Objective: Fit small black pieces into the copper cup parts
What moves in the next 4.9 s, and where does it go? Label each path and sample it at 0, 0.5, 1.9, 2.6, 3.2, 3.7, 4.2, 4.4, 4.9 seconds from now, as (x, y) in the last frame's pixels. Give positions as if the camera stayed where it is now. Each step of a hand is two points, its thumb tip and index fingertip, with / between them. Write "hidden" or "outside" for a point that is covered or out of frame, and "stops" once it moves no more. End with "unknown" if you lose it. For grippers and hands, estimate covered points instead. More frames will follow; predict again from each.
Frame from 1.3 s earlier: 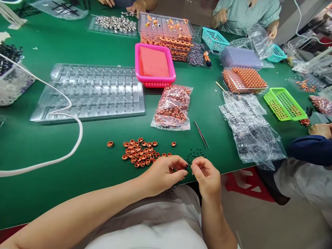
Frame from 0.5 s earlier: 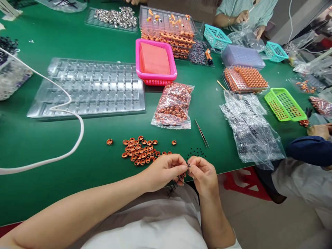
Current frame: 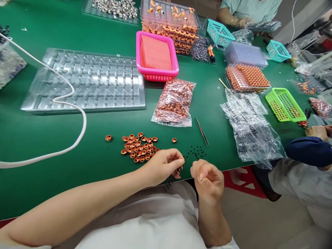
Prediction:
right hand: (200, 175)/(201, 179) (195, 162)/(191, 162) (190, 164)/(189, 167) (188, 166)/(189, 169) (200, 165)/(197, 166) (198, 164)/(194, 164) (199, 165)/(194, 165) (199, 166)/(194, 166) (201, 168)/(198, 165)

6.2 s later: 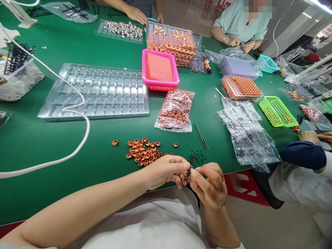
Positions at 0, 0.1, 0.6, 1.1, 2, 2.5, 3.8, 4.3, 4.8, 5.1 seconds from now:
black plastic sprue with small pieces: (188, 176) (187, 168) (187, 157) (187, 157) (181, 150) (180, 147) (184, 151) (184, 154) (182, 152) (182, 151)
left hand: (193, 165)/(190, 173) (192, 168)/(189, 170) (193, 168)/(187, 166) (187, 170)/(187, 168) (184, 158)/(183, 160) (182, 156)/(182, 157) (185, 162)/(186, 161) (183, 160)/(184, 162) (182, 158)/(183, 160) (182, 158)/(183, 159)
right hand: (193, 174)/(191, 174) (191, 175)/(189, 174) (191, 171)/(189, 171) (191, 169)/(191, 173) (195, 154)/(192, 158) (192, 152)/(191, 155) (188, 158)/(189, 161) (190, 159)/(188, 162) (198, 150)/(197, 152) (198, 150)/(196, 153)

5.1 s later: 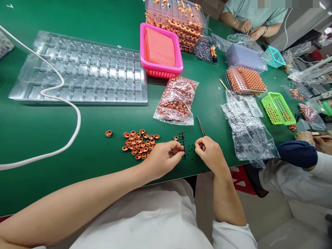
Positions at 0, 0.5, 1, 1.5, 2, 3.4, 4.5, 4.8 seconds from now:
black plastic sprue with small pieces: (184, 145) (183, 145) (184, 145) (187, 148) (185, 149) (182, 144) (188, 152) (186, 153)
right hand: (199, 145)/(197, 148) (199, 143)/(195, 145) (200, 144)/(195, 141) (192, 154)/(191, 156) (190, 153)/(187, 156) (193, 143)/(191, 146) (190, 154)/(192, 156) (192, 153)/(190, 157)

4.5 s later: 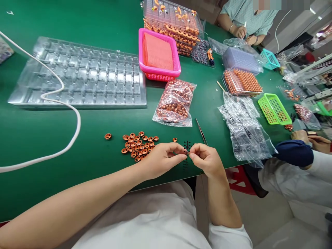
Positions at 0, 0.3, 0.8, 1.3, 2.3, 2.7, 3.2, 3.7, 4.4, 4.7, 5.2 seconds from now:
right hand: (189, 155)/(191, 157) (191, 154)/(190, 158) (198, 144)/(196, 147) (194, 143)/(192, 146) (189, 154)/(190, 157) (190, 153)/(187, 158) (198, 142)/(196, 145) (196, 142)/(193, 145) (189, 152)/(190, 155) (189, 152)/(189, 155) (197, 146)/(194, 148)

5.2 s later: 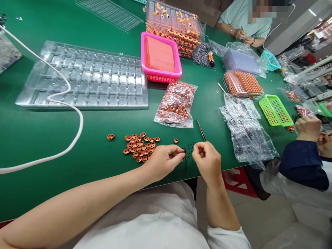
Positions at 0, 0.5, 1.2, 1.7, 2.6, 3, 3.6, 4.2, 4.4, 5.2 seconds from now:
right hand: (198, 146)/(195, 149) (197, 142)/(195, 144) (203, 143)/(197, 141) (192, 151)/(190, 153) (199, 149)/(196, 151) (201, 143)/(199, 146) (203, 142)/(200, 145) (191, 154)/(191, 156) (191, 154)/(191, 157) (202, 145)/(200, 148)

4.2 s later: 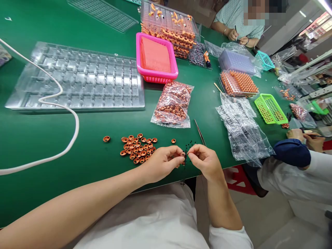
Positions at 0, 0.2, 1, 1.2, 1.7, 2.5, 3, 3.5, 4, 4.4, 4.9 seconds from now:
black plastic sprue with small pieces: (185, 163) (184, 165) (181, 159) (181, 159) (177, 171) (185, 144) (188, 152) (185, 175) (182, 176) (182, 174) (180, 172)
left hand: (185, 159)/(184, 162) (184, 158)/(182, 162) (183, 156)/(181, 158) (183, 155)/(181, 157) (184, 163)/(186, 158) (182, 144)/(179, 143) (185, 151)/(181, 151) (188, 169)/(182, 168) (184, 169)/(180, 171) (183, 166)/(182, 167) (181, 164)/(179, 168)
right hand: (189, 154)/(188, 156) (189, 154)/(188, 158) (199, 145)/(198, 148) (200, 145)/(198, 147) (191, 155)/(188, 154) (200, 152)/(198, 155) (199, 168)/(200, 171) (189, 158)/(187, 159) (186, 158)/(187, 160) (187, 158)/(188, 161) (187, 159)/(185, 162)

